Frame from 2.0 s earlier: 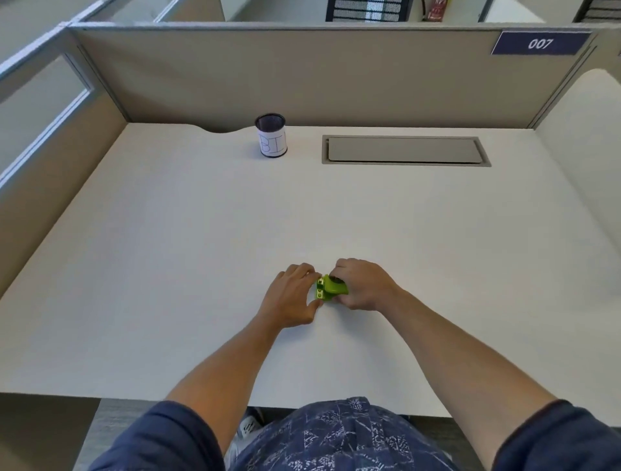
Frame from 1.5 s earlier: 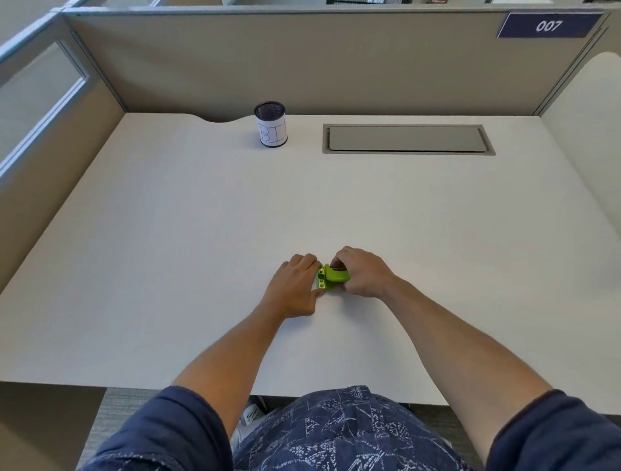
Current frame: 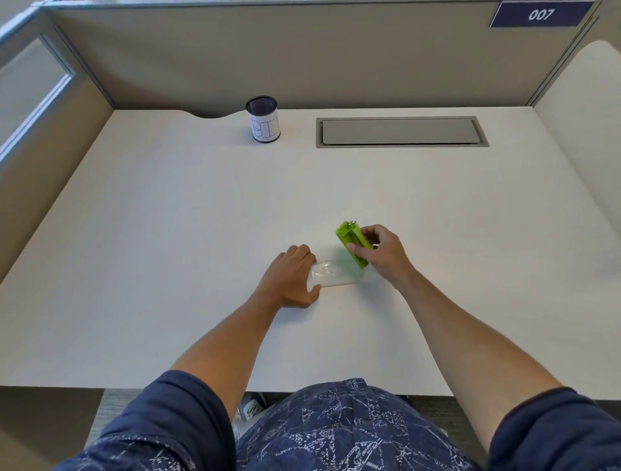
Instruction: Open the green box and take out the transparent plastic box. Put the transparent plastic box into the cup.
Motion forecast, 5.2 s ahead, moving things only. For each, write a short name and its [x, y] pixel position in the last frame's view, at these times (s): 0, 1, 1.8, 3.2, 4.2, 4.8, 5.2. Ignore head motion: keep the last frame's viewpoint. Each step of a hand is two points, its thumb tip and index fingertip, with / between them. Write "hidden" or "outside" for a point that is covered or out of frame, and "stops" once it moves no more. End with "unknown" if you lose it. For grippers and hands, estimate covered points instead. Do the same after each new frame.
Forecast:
green plastic box (hole punch): [354, 243] [378, 251] [386, 266] stops
transparent plastic box: [337, 273] [333, 278] [324, 264] [276, 101] [259, 107] [257, 104] [281, 111]
left hand: [320, 287]/[312, 264] [316, 293]/[308, 271] [307, 274]/[301, 252] [252, 131]/[239, 116] [268, 116]/[248, 104] [265, 118]/[248, 105] [274, 131]/[257, 99]
right hand: [349, 246]/[360, 236] [371, 256]/[393, 244] [341, 247]/[337, 249] [290, 113]/[290, 109] [274, 105]/[271, 107] [277, 112]/[270, 110] [299, 111]/[302, 101]

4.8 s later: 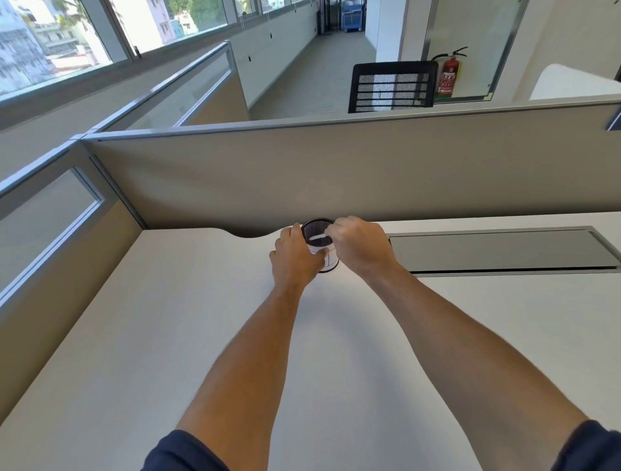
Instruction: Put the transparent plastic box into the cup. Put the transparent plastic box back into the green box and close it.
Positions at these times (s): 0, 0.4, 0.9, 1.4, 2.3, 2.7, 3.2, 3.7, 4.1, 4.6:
transparent plastic box: [321, 237] [358, 250] [445, 414] outside outside hidden hidden hidden hidden hidden
left hand: [328, 249]/[305, 232] [347, 275]/[323, 233] [432, 452]/[404, 387] outside outside outside outside outside outside outside
right hand: [348, 245]/[340, 244] [386, 252]/[389, 237] [483, 422]/[478, 401] outside outside outside outside outside outside outside

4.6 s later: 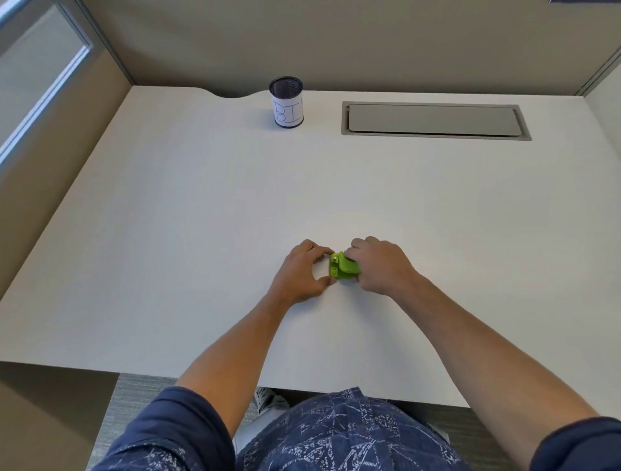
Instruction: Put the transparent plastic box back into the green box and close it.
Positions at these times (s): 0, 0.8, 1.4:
right hand: [358, 272]/[351, 259] [383, 268]/[374, 264] [373, 269]/[368, 254]

